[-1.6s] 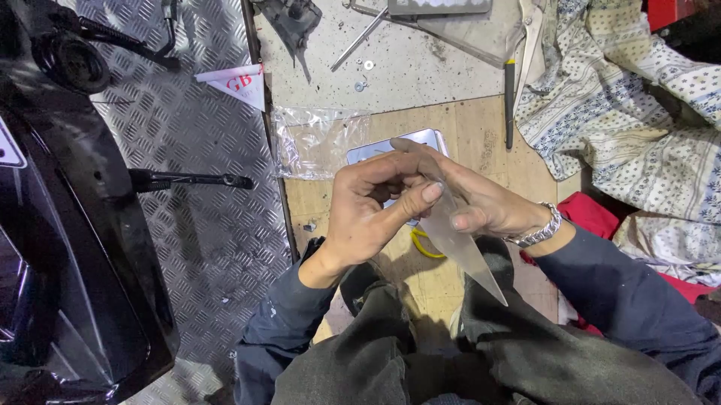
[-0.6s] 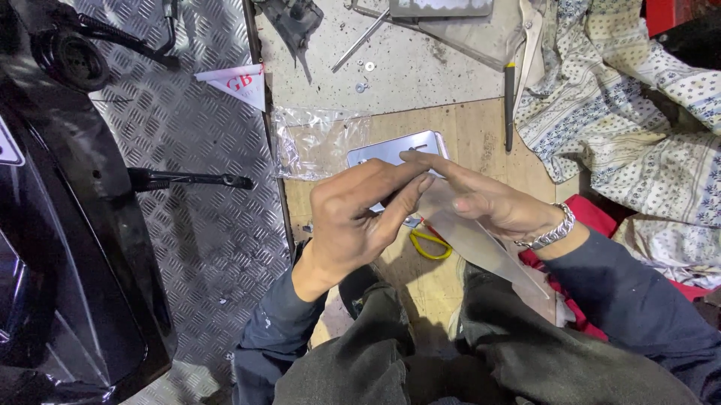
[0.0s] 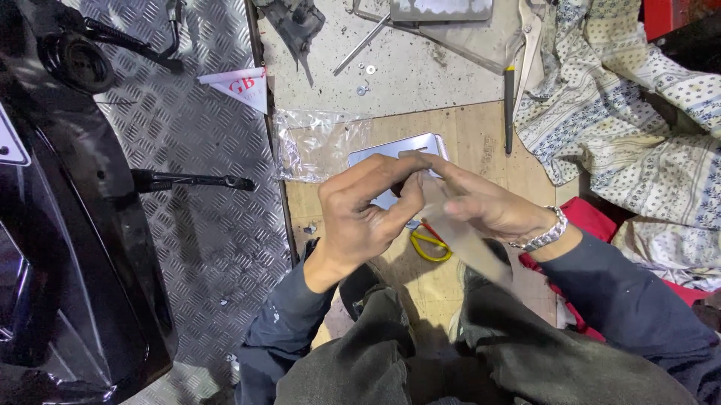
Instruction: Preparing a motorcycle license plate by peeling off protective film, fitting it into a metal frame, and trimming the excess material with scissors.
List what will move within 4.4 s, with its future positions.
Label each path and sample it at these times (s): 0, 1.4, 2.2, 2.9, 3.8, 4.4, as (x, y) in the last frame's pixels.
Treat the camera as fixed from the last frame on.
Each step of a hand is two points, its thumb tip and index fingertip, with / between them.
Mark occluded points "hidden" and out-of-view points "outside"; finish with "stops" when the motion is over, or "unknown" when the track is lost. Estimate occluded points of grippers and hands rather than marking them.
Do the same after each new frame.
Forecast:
clear plastic license plate cover: (456, 225) (476, 246) (480, 234) (477, 239) (477, 240) (453, 229)
translucent protective film: (456, 225) (476, 246) (480, 234) (477, 239) (477, 240) (453, 229)
left hand: (421, 171)/(428, 163) (425, 175)/(430, 166) (429, 187)/(430, 182) (422, 180)/(429, 174) (422, 183)/(427, 170) (413, 186)/(413, 187)
right hand: (441, 206)/(404, 155) (455, 206)/(405, 174) (452, 211)/(398, 173) (454, 207)/(391, 197) (469, 196)/(385, 205) (445, 235)/(406, 148)

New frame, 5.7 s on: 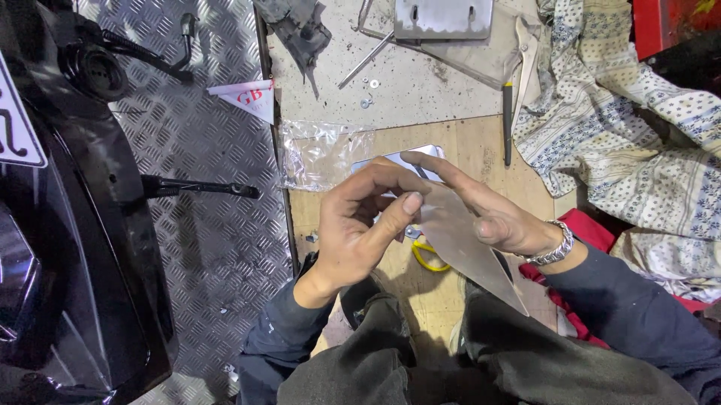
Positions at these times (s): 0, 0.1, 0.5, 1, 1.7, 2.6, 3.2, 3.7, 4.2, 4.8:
clear plastic license plate cover: (460, 236) (458, 236) (454, 240) (450, 244) (454, 243) (444, 231) (450, 225) (447, 230) (456, 239) (453, 236)
translucent protective film: (460, 236) (458, 236) (454, 240) (450, 244) (454, 243) (444, 231) (450, 225) (447, 230) (456, 239) (453, 236)
left hand: (416, 196)/(424, 186) (408, 185)/(418, 175) (435, 198)/(433, 187) (429, 196)/(429, 188) (430, 194)/(432, 171) (433, 205)/(427, 205) (431, 217)/(429, 214) (435, 182)/(440, 183) (435, 195)/(431, 191) (434, 185)/(436, 179)
right hand: (484, 248)/(398, 155) (486, 246)/(404, 155) (469, 253)/(393, 153) (467, 244)/(396, 156) (473, 232)/(393, 168) (459, 258)/(408, 146) (495, 228)/(405, 142) (463, 229)/(410, 143) (460, 217)/(398, 153) (465, 213)/(402, 156)

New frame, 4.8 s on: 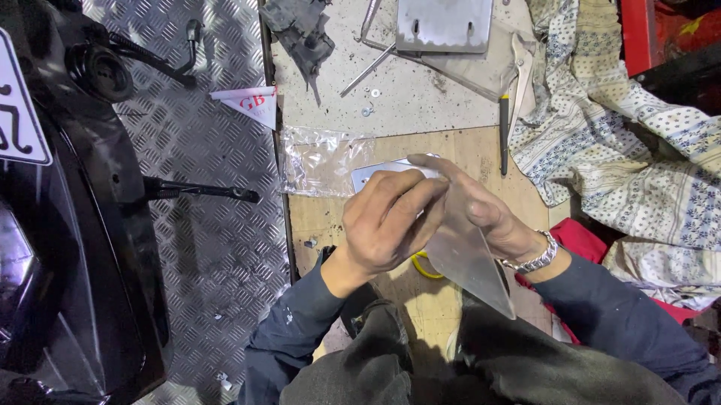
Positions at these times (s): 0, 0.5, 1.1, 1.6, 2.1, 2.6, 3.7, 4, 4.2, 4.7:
clear plastic license plate cover: (460, 239) (525, 186) (490, 222) (482, 234) (471, 209) (468, 209) (470, 217) (486, 207) (488, 205) (479, 202)
translucent protective film: (460, 239) (528, 193) (500, 241) (488, 243) (454, 221) (438, 224) (462, 233) (485, 222) (493, 214) (483, 216)
left hand: (442, 188)/(444, 183) (450, 252)/(461, 246) (466, 203)/(477, 191) (446, 212)/(453, 198) (422, 176)/(429, 168) (427, 176)/(426, 174) (468, 214)/(469, 205) (462, 220)/(468, 213) (472, 232)/(482, 197) (482, 206)/(488, 205)
right hand: (471, 216)/(407, 161) (611, 103)/(468, 105) (511, 164)/(454, 171) (493, 191)/(434, 162) (480, 225)/(483, 115) (471, 235)/(484, 127) (495, 215)/(468, 127) (547, 170)/(472, 122) (554, 143)/(470, 128) (517, 151)/(459, 128)

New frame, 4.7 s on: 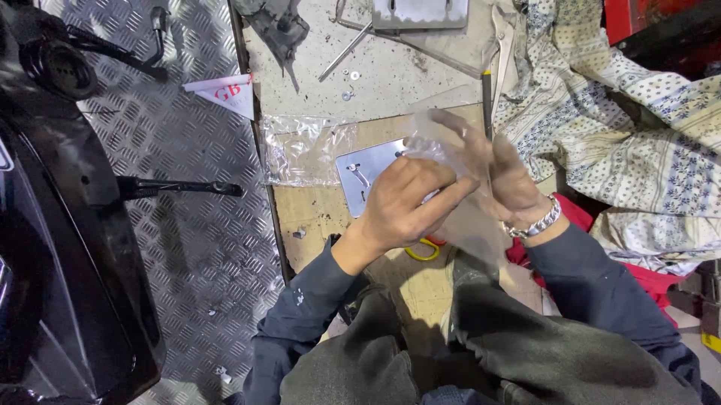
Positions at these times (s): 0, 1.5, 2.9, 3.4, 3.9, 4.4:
clear plastic license plate cover: (462, 182) (492, 187) (549, 167) (510, 180) (503, 178) (515, 178)
translucent protective film: (456, 197) (472, 205) (497, 249) stops
left hand: (462, 187)/(468, 185) (424, 139)/(416, 143) (440, 148)/(437, 137) (472, 110)/(469, 102) (449, 96)/(453, 106) (387, 70)/(394, 81)
right hand: (496, 128)/(439, 108) (548, 202)/(449, 110) (671, 135)/(526, 63) (577, 168)/(461, 112) (557, 164)/(450, 123) (582, 141)/(441, 131)

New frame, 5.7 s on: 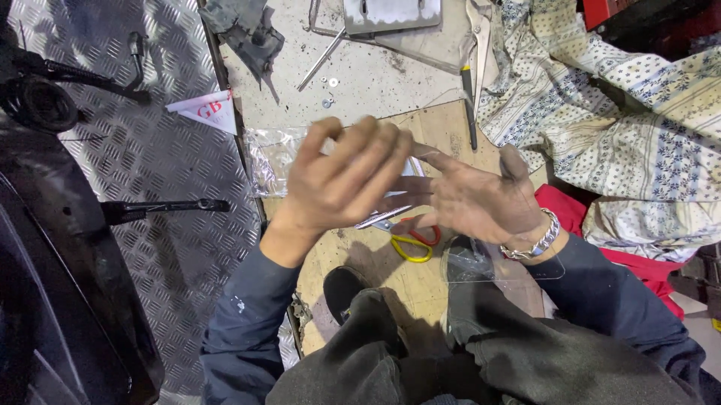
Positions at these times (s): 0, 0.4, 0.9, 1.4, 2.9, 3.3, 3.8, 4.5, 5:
clear plastic license plate cover: (467, 194) (483, 198) (492, 203) (495, 198) (422, 159) (415, 160) (446, 158) (463, 107) (458, 121)
left hand: (395, 148)/(400, 142) (428, 382)/(487, 349) (437, 381)/(484, 381) unknown
right hand: (509, 148)/(399, 150) (544, 149)/(410, 129) (584, 173)/(417, 109) (570, 153)/(419, 113) (381, 189)/(431, 105) (396, 172)/(426, 109) (409, 214)/(453, 78) (456, 102)/outside (463, 124)/(414, 5)

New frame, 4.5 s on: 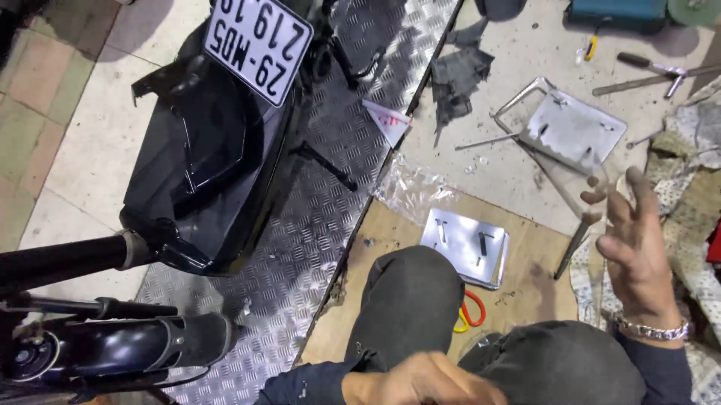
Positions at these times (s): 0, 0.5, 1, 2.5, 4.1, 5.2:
clear plastic license plate cover: (599, 247) (597, 254) (616, 273) (517, 301) (575, 385) (581, 324)
left hand: outside outside (360, 141)/(357, 129) (411, 265)/(417, 201) (515, 394)/(653, 365) (478, 255)/(490, 191)
right hand: (599, 242)/(629, 169) (599, 258)/(613, 176) (692, 288)/(639, 182) (518, 259)/(533, 242) (601, 399)/(621, 394) unknown

